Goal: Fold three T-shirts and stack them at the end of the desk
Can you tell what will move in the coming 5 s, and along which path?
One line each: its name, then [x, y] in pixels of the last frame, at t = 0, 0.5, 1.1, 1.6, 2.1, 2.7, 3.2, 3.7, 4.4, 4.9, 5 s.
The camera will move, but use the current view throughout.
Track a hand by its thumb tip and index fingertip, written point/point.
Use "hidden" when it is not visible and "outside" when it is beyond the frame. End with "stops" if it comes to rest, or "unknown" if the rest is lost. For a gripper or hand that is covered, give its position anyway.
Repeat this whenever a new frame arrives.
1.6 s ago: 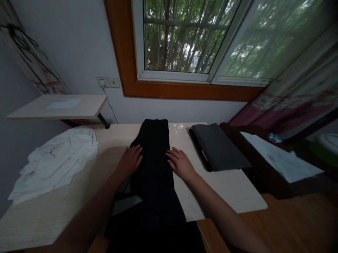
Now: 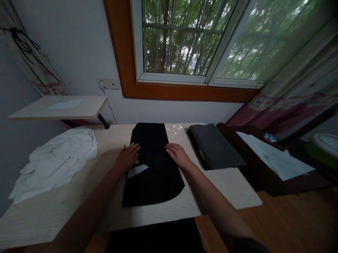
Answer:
black T-shirt: [152, 164] [152, 165] [150, 166] [151, 166] [151, 166] [149, 166] [148, 169] [147, 168] [155, 174] [156, 166] [156, 165]
left hand: [137, 154]/[141, 148] [137, 165]/[141, 159] [131, 168]/[138, 168] [130, 169]/[136, 168] [135, 172]/[135, 163] [128, 191]/[134, 185] [125, 200]/[131, 196] [127, 176]/[131, 175] [134, 161]/[136, 159] [139, 145]/[138, 137] [139, 145]/[138, 136]
right hand: [167, 151]/[164, 148] [166, 158]/[166, 158] [162, 199]/[158, 187] [184, 193]/[180, 191] [181, 200]/[178, 198] [179, 201]/[171, 201] [173, 202]/[174, 206] [168, 170]/[167, 171] [170, 172]/[173, 175] [140, 186]/[134, 186] [140, 187]/[135, 187]

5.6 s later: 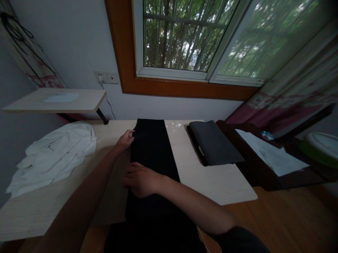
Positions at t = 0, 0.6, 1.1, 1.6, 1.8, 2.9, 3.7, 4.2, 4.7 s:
black T-shirt: [154, 162] [153, 164] [153, 169] [151, 170] [151, 169] [150, 161] stops
left hand: [134, 138]/[134, 132] [132, 143]/[134, 135] [147, 145]/[149, 137] [140, 139]/[138, 131] [141, 147]/[142, 138] [146, 173]/[151, 162] [122, 168]/[131, 159] [124, 170]/[134, 159] [125, 170]/[136, 168]
right hand: [131, 187]/[127, 189] [130, 190]/[123, 187] [158, 157]/[157, 147] [161, 161]/[159, 150] [161, 161]/[159, 150] [160, 157]/[159, 146] [178, 168]/[170, 163] [172, 172]/[167, 166] [172, 174]/[169, 173]

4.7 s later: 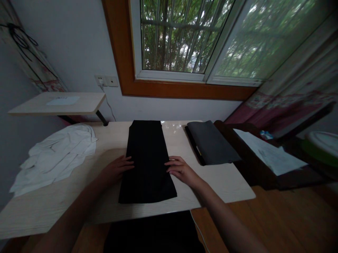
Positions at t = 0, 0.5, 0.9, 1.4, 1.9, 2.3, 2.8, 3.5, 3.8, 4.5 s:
black T-shirt: [147, 162] [147, 164] [146, 166] [146, 166] [148, 174] [148, 173] [149, 173] [150, 177] [150, 173] [148, 173]
left hand: [124, 170]/[134, 168] [120, 186]/[125, 188] [123, 161]/[127, 163] [128, 167]/[127, 154] [124, 171]/[134, 160] [130, 151]/[130, 151] [133, 157]/[127, 143] [130, 155]/[128, 146] [127, 145]/[124, 139] [130, 144]/[124, 136]
right hand: [169, 173]/[167, 173] [179, 180]/[176, 180] [171, 152]/[169, 150] [167, 171]/[164, 154] [172, 175]/[164, 161] [166, 148]/[165, 148] [164, 156]/[165, 145] [167, 153]/[168, 154] [167, 142]/[169, 144] [162, 143]/[161, 137]

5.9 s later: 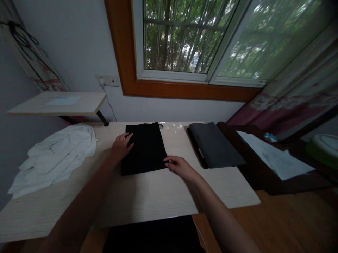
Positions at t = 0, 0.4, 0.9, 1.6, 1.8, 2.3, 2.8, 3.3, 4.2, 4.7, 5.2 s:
black T-shirt: [144, 148] [145, 149] [145, 149] [145, 153] [145, 153] [145, 153] [145, 153] [145, 154] [145, 157] [145, 162] [146, 162]
left hand: [132, 144]/[133, 135] [126, 166]/[121, 155] [128, 172]/[125, 158] [126, 173]/[129, 171] [137, 165]/[141, 158] [137, 160]/[137, 150] [127, 158]/[130, 150] [124, 156]/[125, 150] [122, 157]/[126, 156] [120, 159]/[125, 160] [124, 158]/[129, 155]
right hand: [165, 164]/[163, 161] [168, 164]/[165, 163] [167, 165]/[164, 161] [170, 169]/[166, 169] [159, 160]/[156, 153] [150, 163]/[153, 150] [163, 161]/[160, 155] [167, 158]/[164, 157] [167, 158]/[166, 164] [166, 158]/[164, 161] [164, 160]/[159, 160]

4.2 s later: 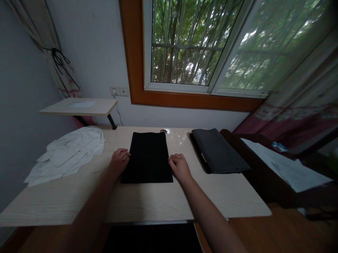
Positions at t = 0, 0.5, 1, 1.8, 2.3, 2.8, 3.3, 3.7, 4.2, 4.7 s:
black T-shirt: [148, 157] [148, 162] [149, 162] [150, 171] stops
left hand: [127, 156]/[130, 156] [125, 157]/[129, 159] [129, 157]/[133, 155] [128, 158]/[130, 161] [135, 160]/[138, 153] [133, 157]/[133, 148] [129, 157]/[130, 146] [132, 158]/[136, 152] [133, 158]/[136, 152] [146, 152]/[147, 145]
right hand: [169, 158]/[169, 165] [168, 158]/[166, 162] [166, 160]/[162, 160] [168, 159]/[166, 163] [166, 161]/[163, 157] [171, 160]/[168, 153] [172, 158]/[170, 153] [170, 159]/[167, 154] [168, 159]/[164, 154] [150, 152]/[150, 144]

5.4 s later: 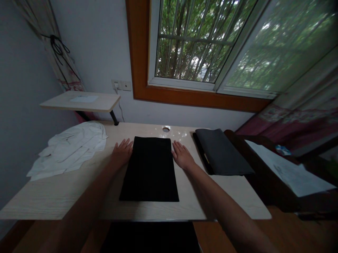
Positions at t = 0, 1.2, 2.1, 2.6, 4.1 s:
left hand: [131, 149]/[133, 142] [128, 149]/[131, 144] [129, 150]/[131, 145] [129, 150]/[128, 140] [141, 160]/[138, 144]
right hand: [172, 152]/[172, 144] [175, 153]/[174, 146] [176, 153]/[174, 147] [178, 154]/[177, 145] [174, 164]/[172, 153]

